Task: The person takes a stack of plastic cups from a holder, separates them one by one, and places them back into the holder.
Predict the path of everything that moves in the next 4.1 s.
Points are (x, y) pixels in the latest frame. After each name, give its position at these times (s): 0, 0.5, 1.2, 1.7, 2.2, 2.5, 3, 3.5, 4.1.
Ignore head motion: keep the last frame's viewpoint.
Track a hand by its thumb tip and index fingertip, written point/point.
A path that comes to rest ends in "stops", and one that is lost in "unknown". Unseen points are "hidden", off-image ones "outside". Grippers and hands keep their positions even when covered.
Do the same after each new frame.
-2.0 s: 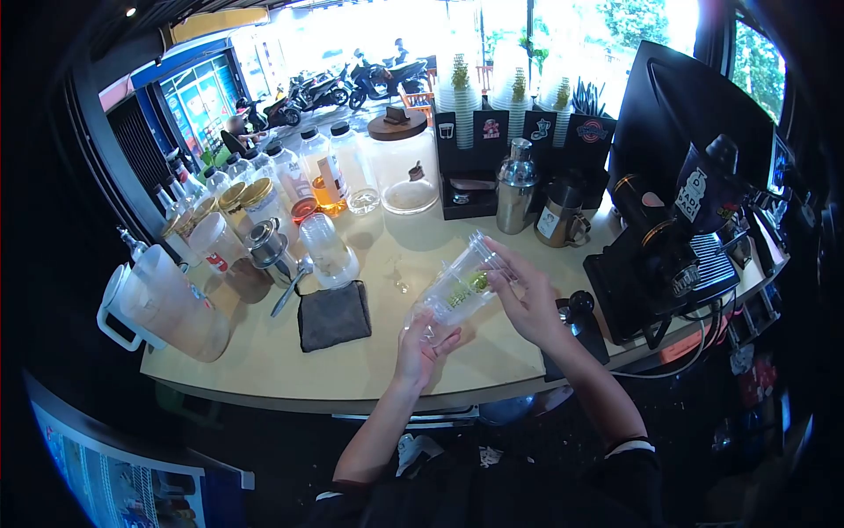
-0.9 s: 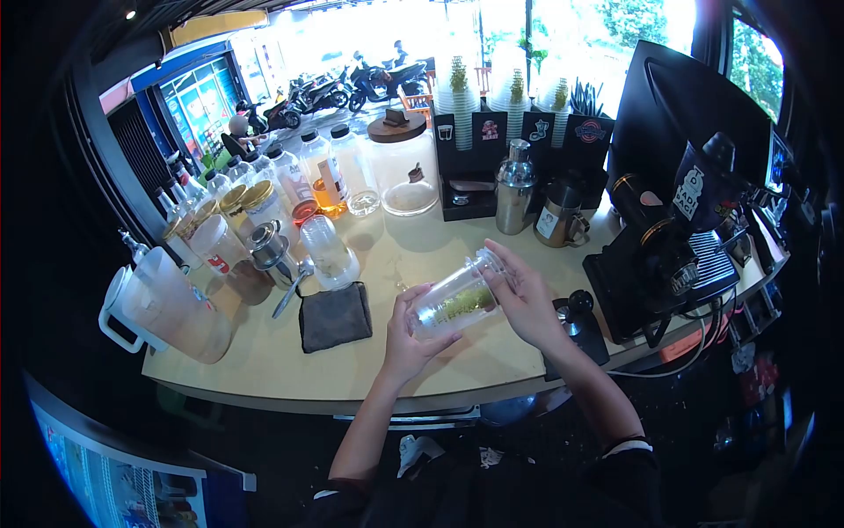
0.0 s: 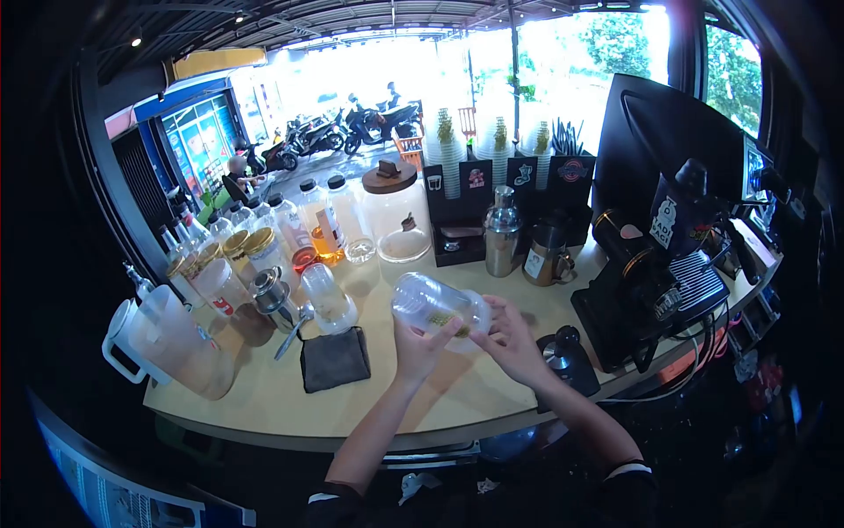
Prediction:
stack of clear plastic cups with green logo: (440, 310) (482, 217) (492, 98) (492, 112) stops
stack of clear plastic cups with green logo: (326, 296) (326, 296) (326, 296) (326, 296) (326, 296) (325, 295) (323, 294) (320, 284) (308, 304)
left hand: (456, 316)/(430, 289) (492, 257)/(457, 199) (453, 193)/(437, 157) (456, 192)/(438, 156) (446, 199)/(430, 154) (358, 231)/(339, 192) (287, 319)/(278, 298) (306, 320)/(304, 297) (303, 350)/(310, 319)
right hand: (480, 327)/(489, 290) (473, 226)/(501, 166) (476, 92)/(485, 63) (478, 111)/(488, 82) (480, 115)/(504, 76) (372, 154)/(374, 144) (324, 329)/(335, 268) (306, 325)/(320, 289) (307, 348)/(319, 307)

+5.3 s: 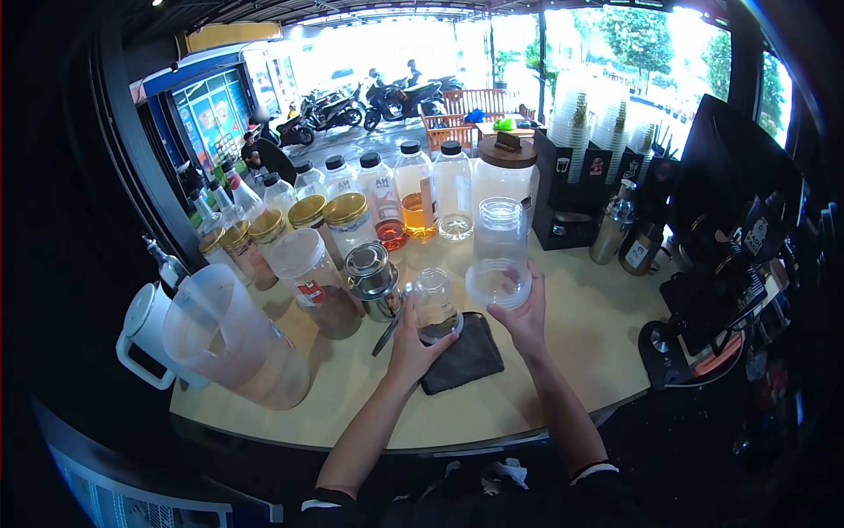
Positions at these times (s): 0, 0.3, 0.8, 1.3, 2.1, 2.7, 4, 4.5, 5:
stack of clear plastic cups with green logo: (500, 253) (494, 273) (566, 308) (617, 323) (605, 317) (604, 302) stops
left hand: (453, 332)/(413, 290) (456, 332)/(399, 283) (558, 337)/(532, 284) (606, 350)/(596, 301) (592, 343)/(571, 301) (580, 331)/(556, 294) (591, 339)/(565, 298) stops
right hand: (485, 303)/(520, 258) (506, 319)/(542, 257) (612, 327)/(606, 305) (646, 329)/(645, 324) (644, 308)/(642, 300) (652, 299)/(652, 282) (632, 311)/(631, 298) (635, 306)/(635, 291) (635, 306)/(638, 292)

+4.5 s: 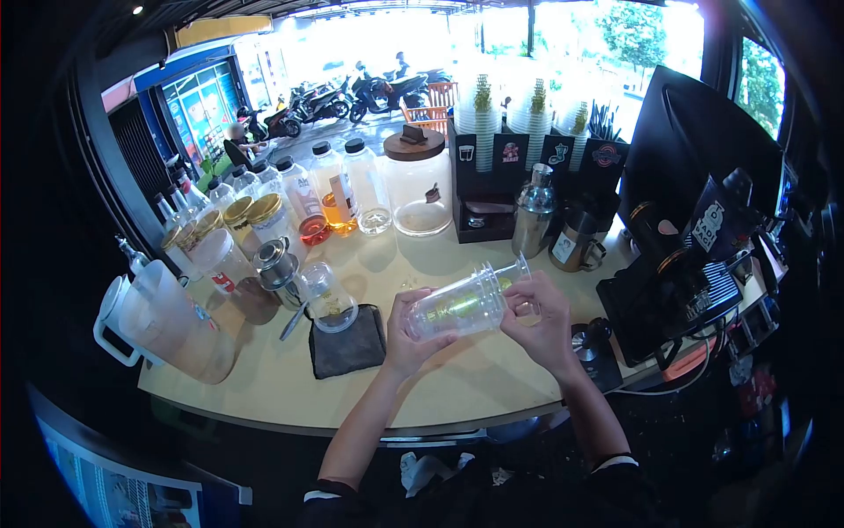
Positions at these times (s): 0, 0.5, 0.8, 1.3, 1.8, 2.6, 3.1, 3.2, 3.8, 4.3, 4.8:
stack of clear plastic cups with green logo: (463, 304) (461, 305) (463, 307) (470, 298) (471, 320) (471, 315) (472, 294) (470, 297) (464, 297) stops
left hand: (458, 336)/(429, 291) (454, 336)/(427, 291) (457, 340)/(427, 293) (439, 326)/(421, 290) (460, 345)/(439, 302) (445, 328)/(439, 300) (418, 306)/(431, 293) (418, 304)/(436, 296) (420, 303)/(440, 297) (427, 311)/(428, 292) (427, 310)/(427, 293)
right hand: (507, 308)/(503, 291) (506, 307)/(508, 291) (515, 305)/(514, 290) (528, 312)/(547, 248) (523, 287)/(528, 272) (518, 291)/(528, 278) (549, 278)/(542, 245) (540, 288)/(529, 263) (498, 291)/(492, 271) (521, 268)/(517, 252) (511, 278)/(500, 262)

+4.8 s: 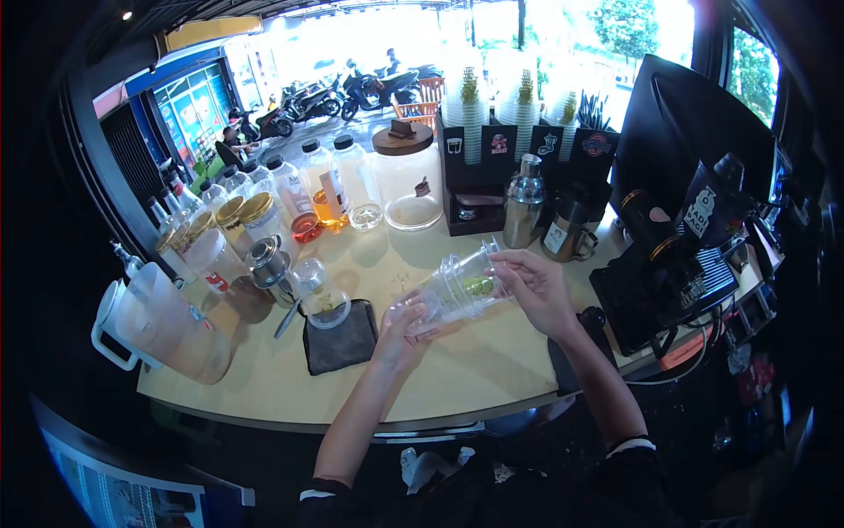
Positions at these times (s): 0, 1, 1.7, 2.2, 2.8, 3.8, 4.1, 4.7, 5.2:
stack of clear plastic cups with green logo: (454, 292) (452, 295) (461, 299) (457, 298) (446, 302) (492, 241) (563, 179) (577, 59) (568, 89)
left hand: (418, 303)/(418, 286) (450, 331)/(418, 287) (450, 333)/(420, 290) (451, 333)/(421, 288) (454, 335)/(420, 289) (519, 265)/(476, 207) (576, 221)/(543, 142) (506, 158)/(501, 117) (508, 161)/(502, 120)
right hand: (500, 268)/(489, 252) (489, 293)/(489, 272) (518, 269)/(503, 249) (499, 283)/(492, 253) (478, 287)/(467, 262) (542, 279)/(564, 222) (556, 199)/(599, 140) (560, 51)/(588, 29) (551, 80)/(572, 56)

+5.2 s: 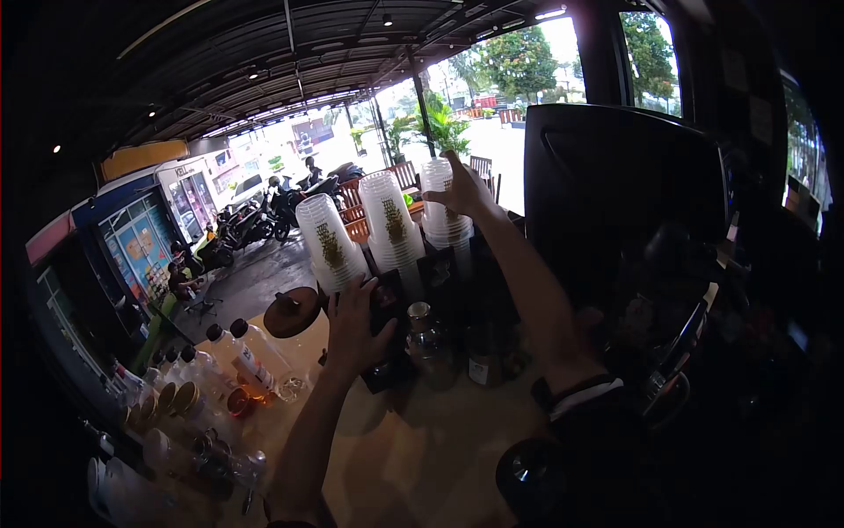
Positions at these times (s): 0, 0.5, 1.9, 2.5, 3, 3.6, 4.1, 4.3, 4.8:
pair of nested clear plastic cups: (248, 470) (248, 470) (260, 481) (261, 474) (268, 470) (272, 472) (274, 476) (274, 477) (265, 475)
left hand: (392, 321)/(371, 278) (388, 324)/(368, 280) (258, 490)/(239, 454) (259, 499)/(232, 464) (252, 488)/(238, 462) (255, 485)/(250, 468) (264, 490)/(258, 470) (265, 490)/(259, 469) (252, 481)/(251, 465)
right hand: (422, 196)/(440, 152) (417, 184)/(441, 158) (251, 486)/(238, 465) (276, 469)/(272, 470) (300, 484)/(290, 481) (287, 473)/(280, 463) (281, 478)/(275, 463) (282, 480)/(275, 464) (274, 496)/(265, 489)

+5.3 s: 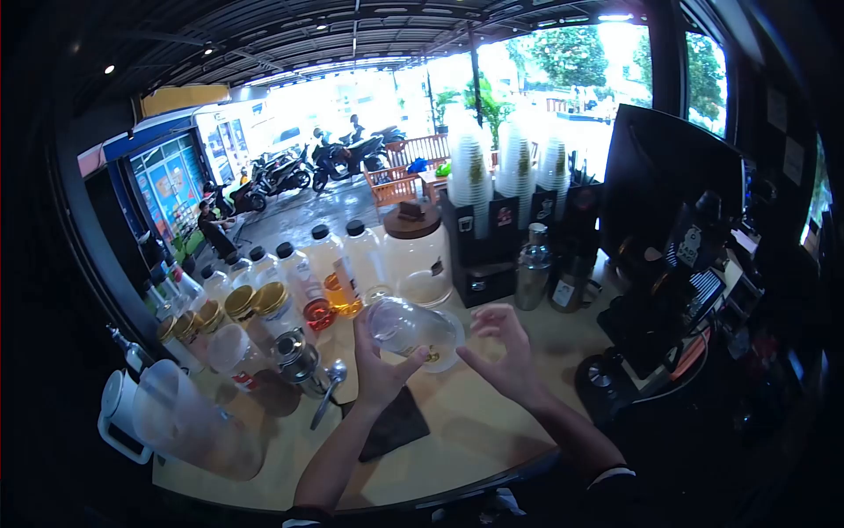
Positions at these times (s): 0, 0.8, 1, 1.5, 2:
pair of nested clear plastic cups: (414, 333) (542, 156) (532, 103) (561, 110) (555, 138)
left hand: (425, 345)/(381, 304) (511, 226)/(477, 188) (494, 204)/(463, 172) (485, 178)/(455, 152) unknown
right hand: (459, 348)/(472, 310) (530, 153)/(554, 118) (519, 93)/(545, 65) (549, 97)/(564, 77) (542, 125)/(544, 105)

